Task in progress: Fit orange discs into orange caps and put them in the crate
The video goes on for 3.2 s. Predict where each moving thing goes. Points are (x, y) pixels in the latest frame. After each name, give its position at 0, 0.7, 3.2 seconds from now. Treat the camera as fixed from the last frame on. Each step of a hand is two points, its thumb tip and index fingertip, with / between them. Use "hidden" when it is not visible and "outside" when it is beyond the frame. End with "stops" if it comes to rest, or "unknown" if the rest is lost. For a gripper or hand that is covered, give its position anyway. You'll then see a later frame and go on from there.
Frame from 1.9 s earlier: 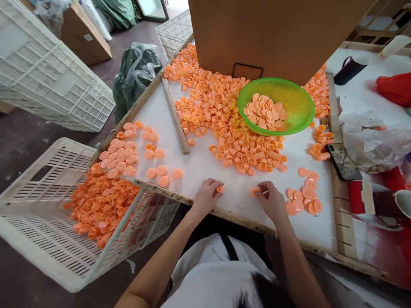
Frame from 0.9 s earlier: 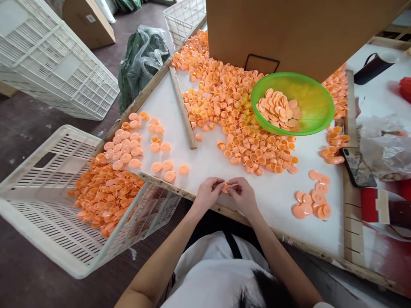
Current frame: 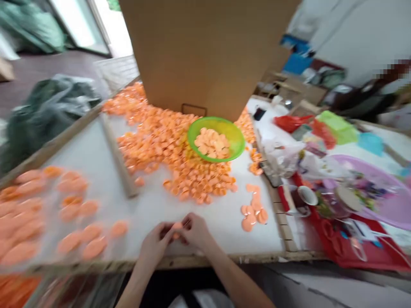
orange disc: (177, 228) (181, 219) hidden
left hand: (180, 226)/(180, 226) (187, 217)/(181, 223) (179, 200)/(177, 196)
right hand: (180, 228)/(184, 225) (182, 219)/(185, 221) (248, 210)/(246, 206)

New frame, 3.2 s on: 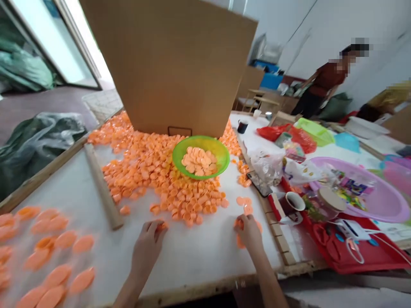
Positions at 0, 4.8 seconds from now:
right hand: (240, 225)/(238, 221) (250, 221)/(247, 215)

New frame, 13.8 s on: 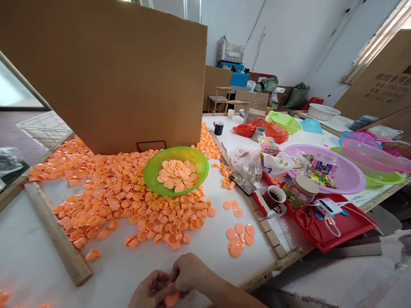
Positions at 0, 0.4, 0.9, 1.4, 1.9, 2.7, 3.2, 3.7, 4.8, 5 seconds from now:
orange cap: (171, 299) (170, 297) outside hidden hidden hidden hidden hidden hidden hidden
orange disc: (172, 297) (171, 293) outside hidden hidden hidden hidden hidden hidden hidden
orange cap: hidden hidden hidden hidden (174, 257) (183, 288) (186, 286) (186, 292) (189, 287) (187, 293)
orange disc: hidden hidden hidden (231, 237) (224, 238) (202, 273) (196, 273) (186, 284) (189, 282) (188, 289)
right hand: (168, 301)/(172, 292) outside/(173, 283) (190, 282)/(191, 265) (231, 240)/(231, 233) (220, 242)/(222, 232) (203, 270)/(205, 264) (198, 269)/(200, 265) (184, 284)/(189, 282) (187, 276)/(191, 276) (187, 278)/(191, 276)

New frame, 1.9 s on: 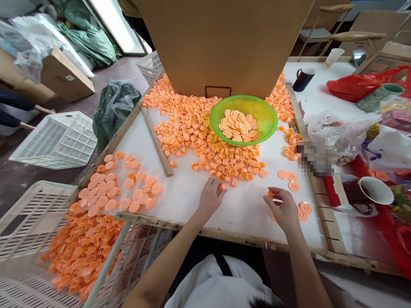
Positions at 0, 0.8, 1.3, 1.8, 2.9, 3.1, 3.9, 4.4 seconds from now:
orange cap: (222, 187) (225, 209) (227, 209) (227, 212) (229, 210) (227, 213) hidden hidden
orange disc: (270, 195) (242, 208) (237, 206) (228, 208) (229, 207) (228, 211) hidden hidden
orange disc: hidden hidden hidden hidden hidden hidden (278, 213) (227, 214)
left hand: (225, 190)/(223, 185) (226, 214)/(227, 214) (224, 205)/(223, 206) (228, 207)/(226, 209) (230, 208)/(225, 208) (226, 207)/(223, 208) (236, 196)/(239, 193) (223, 216)/(228, 203)
right hand: (266, 196)/(269, 190) (245, 207)/(246, 204) (240, 204)/(241, 202) (227, 207)/(230, 208) (229, 204)/(232, 205) (229, 205)/(232, 205) (274, 213)/(281, 209) (226, 211)/(229, 211)

